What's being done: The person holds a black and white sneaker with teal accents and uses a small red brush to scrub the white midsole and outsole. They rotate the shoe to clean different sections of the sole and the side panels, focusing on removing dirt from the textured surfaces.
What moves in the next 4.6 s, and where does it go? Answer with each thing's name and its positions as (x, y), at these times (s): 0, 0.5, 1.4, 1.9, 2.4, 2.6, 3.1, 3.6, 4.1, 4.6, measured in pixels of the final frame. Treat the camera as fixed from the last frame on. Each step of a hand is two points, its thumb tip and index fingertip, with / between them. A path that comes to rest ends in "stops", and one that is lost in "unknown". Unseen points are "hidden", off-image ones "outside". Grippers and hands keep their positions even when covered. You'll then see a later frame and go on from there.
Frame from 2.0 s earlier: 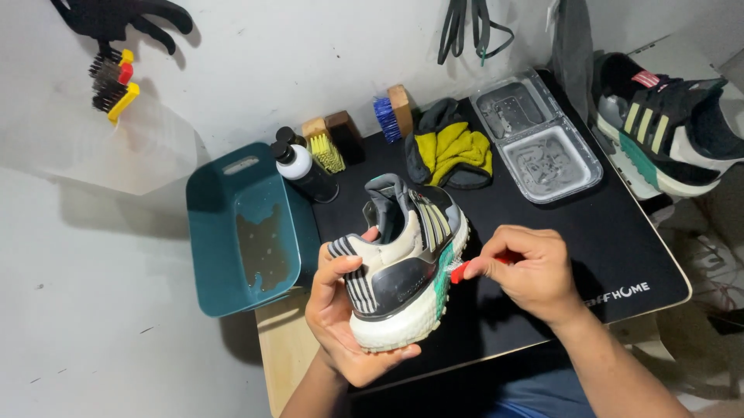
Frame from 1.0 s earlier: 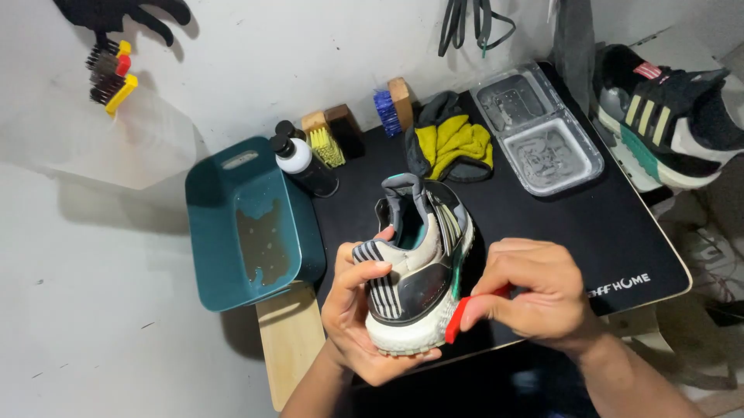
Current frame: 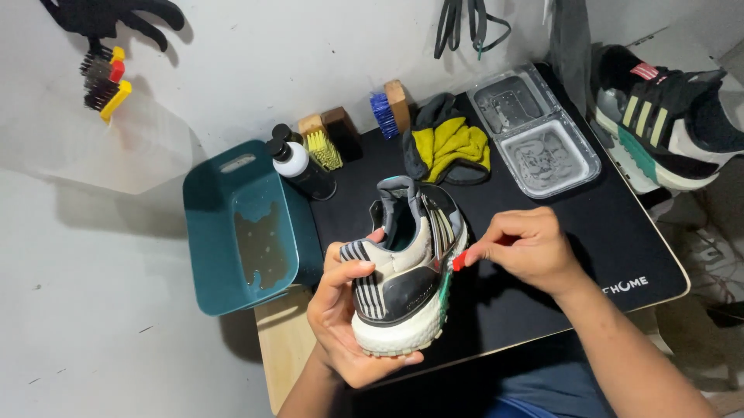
black and white sneaker with teal accents: (406, 267) (404, 268) (402, 265) (404, 270) (397, 266) (398, 265) (396, 267) (400, 263) (414, 276) (422, 287)
small red brush: (495, 244) (500, 239) (492, 260) (492, 296) (487, 292) (492, 274) (491, 295) (490, 288) (501, 311) (489, 358)
left hand: (415, 358)/(373, 266) (412, 360)/(370, 265) (412, 358)/(372, 265) (411, 361)/(372, 267) (405, 360)/(367, 266) (405, 359)/(366, 263) (402, 359)/(361, 262) (404, 360)/(364, 264) (428, 368)/(391, 277) (432, 378)/(411, 293)
right hand: (464, 251)/(471, 260) (466, 246)/(479, 252) (459, 267)/(468, 274) (453, 296)/(465, 311) (447, 310)/(460, 310) (460, 282)/(467, 291) (453, 295)/(463, 303) (453, 303)/(469, 303) (457, 334)/(492, 323) (436, 374)/(485, 365)

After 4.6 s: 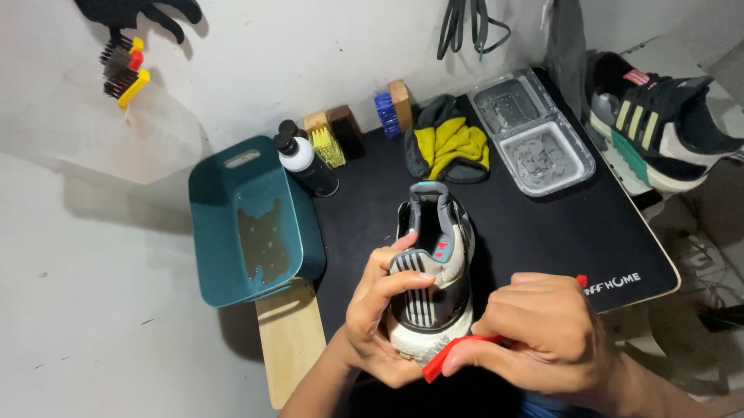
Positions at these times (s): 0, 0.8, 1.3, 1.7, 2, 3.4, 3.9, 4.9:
black and white sneaker with teal accents: (432, 269) (438, 270) (419, 267) (427, 298) (406, 302) (405, 286) (403, 279) (418, 284)
small red brush: (495, 338) (510, 326) (539, 272) (550, 286) (531, 288) (498, 292) (481, 300) (523, 263)
left hand: (441, 356)/(422, 275) (447, 358)/(428, 276) (394, 361)/(350, 271) (408, 407)/(352, 336) (393, 381)/(339, 337) (377, 339)/(373, 306) (381, 339)/(369, 296) (388, 343)/(384, 299)
right hand: (444, 353)/(491, 345) (465, 345)/(493, 343) (506, 269)/(525, 279) (534, 279)/(541, 297) (522, 286)/(515, 289) (456, 300)/(498, 310) (438, 310)/(489, 324) (483, 279)/(540, 277)

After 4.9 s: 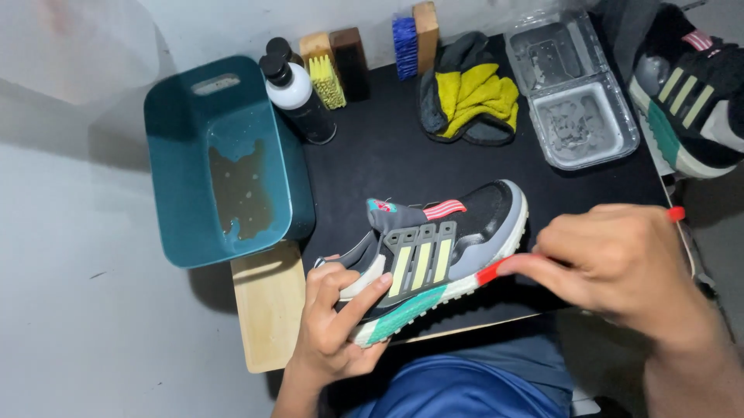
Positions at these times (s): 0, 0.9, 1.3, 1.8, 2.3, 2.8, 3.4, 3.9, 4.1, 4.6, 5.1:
black and white sneaker with teal accents: (425, 260) (425, 245) (427, 246) (427, 243) (425, 249) (425, 257) (424, 247) (425, 241) (427, 245) stops
small red brush: (558, 250) (590, 187) (604, 158) (560, 223) (589, 198) (581, 229) (593, 198) (598, 188) (573, 216) (605, 172) (603, 216)
left hand: (385, 323)/(385, 276) (385, 317)/(382, 268) (387, 314)/(385, 266) (386, 307)/(385, 261) (384, 315)/(383, 265) (385, 320)/(383, 269) (386, 316)/(383, 267) (390, 312)/(385, 261) stops
right hand: (506, 263)/(575, 268) (544, 217)/(583, 207) (555, 194)/(581, 186) (517, 254)/(585, 227) (529, 234)/(592, 222) (519, 258)/(584, 251) (540, 226)/(584, 222) (542, 218)/(583, 211) (524, 242)/(565, 232) (548, 201)/(593, 199) (563, 220)/(572, 222)

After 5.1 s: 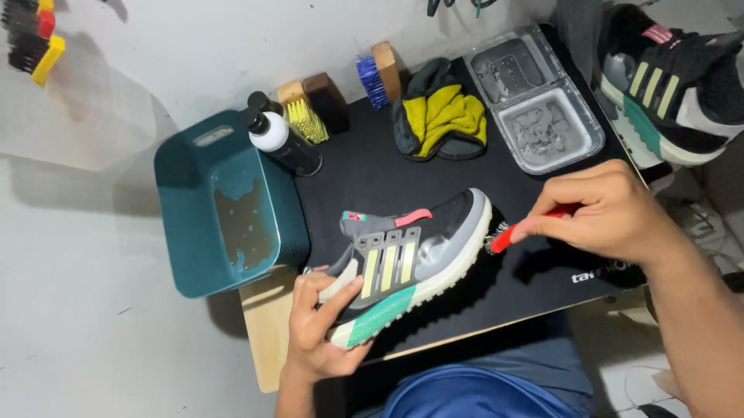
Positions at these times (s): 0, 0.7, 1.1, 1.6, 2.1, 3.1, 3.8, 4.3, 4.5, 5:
black and white sneaker with teal accents: (395, 262) (352, 259) (378, 259) (372, 251) (377, 243) (382, 240) (384, 237) (385, 279) stops
small red brush: (551, 216) (504, 259) (465, 279) (433, 301) (439, 257) (436, 297) (437, 272) (499, 234) (514, 237) (467, 306)
left hand: (372, 327)/(356, 280) (383, 316)/(340, 309) (401, 334)/(371, 311) (409, 324)/(389, 301) (416, 318)/(405, 304) (425, 323)/(416, 310) (422, 325)/(418, 319) (375, 377)/(334, 341) (371, 367)/(332, 316) (369, 365)/(340, 319)
right hand: (516, 224)/(524, 225) (516, 269)/(502, 246) (478, 300)/(458, 269) (447, 320)/(429, 285) (447, 285)/(432, 254) (446, 318)/(434, 280) (445, 296)/(433, 259) (503, 253)/(501, 220) (518, 242)/(516, 227) (415, 305)/(482, 332)

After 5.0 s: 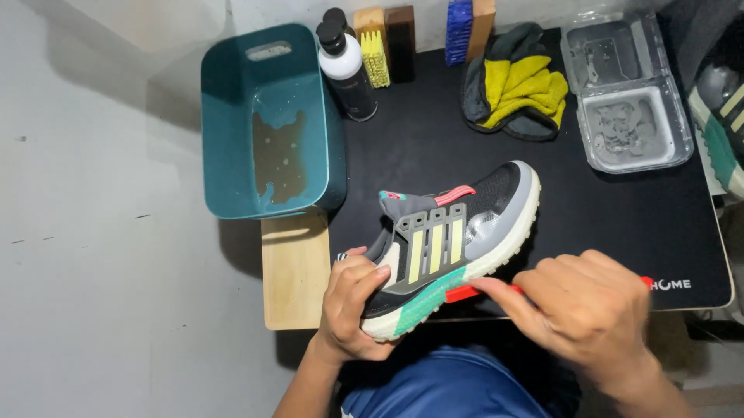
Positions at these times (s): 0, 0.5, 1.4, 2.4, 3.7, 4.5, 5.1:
black and white sneaker with teal accents: (442, 245) (451, 256) (458, 248) (466, 241) stops
small red brush: (535, 287) (570, 271) (534, 288) (662, 186) (636, 188) (658, 186) (574, 258)
left hand: (404, 324)/(384, 271) (410, 329)/(401, 282) (418, 328)/(407, 278) (424, 318)/(412, 267) (426, 320)/(415, 265) (426, 311)/(414, 259) (427, 319)/(416, 265)
right hand: (475, 274)/(546, 317) (512, 248)/(548, 292) (503, 264)/(535, 299) (614, 171)/(641, 221) (597, 167)/(630, 204) (603, 168)/(636, 215) (533, 237)/(565, 275)

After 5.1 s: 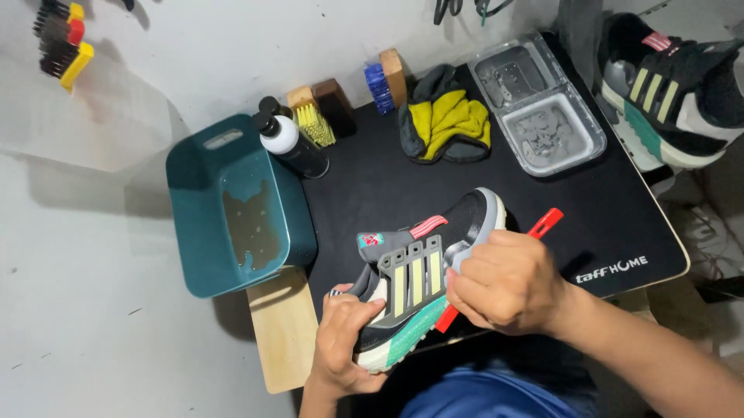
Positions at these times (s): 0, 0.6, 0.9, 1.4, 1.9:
small red brush: (495, 274) (551, 256) (537, 267) (508, 299) (463, 330)
right hand: (456, 264)/(494, 290) (505, 236)/(529, 281) (484, 258)/(509, 295) (466, 279)/(490, 318) (425, 309)/(454, 338)

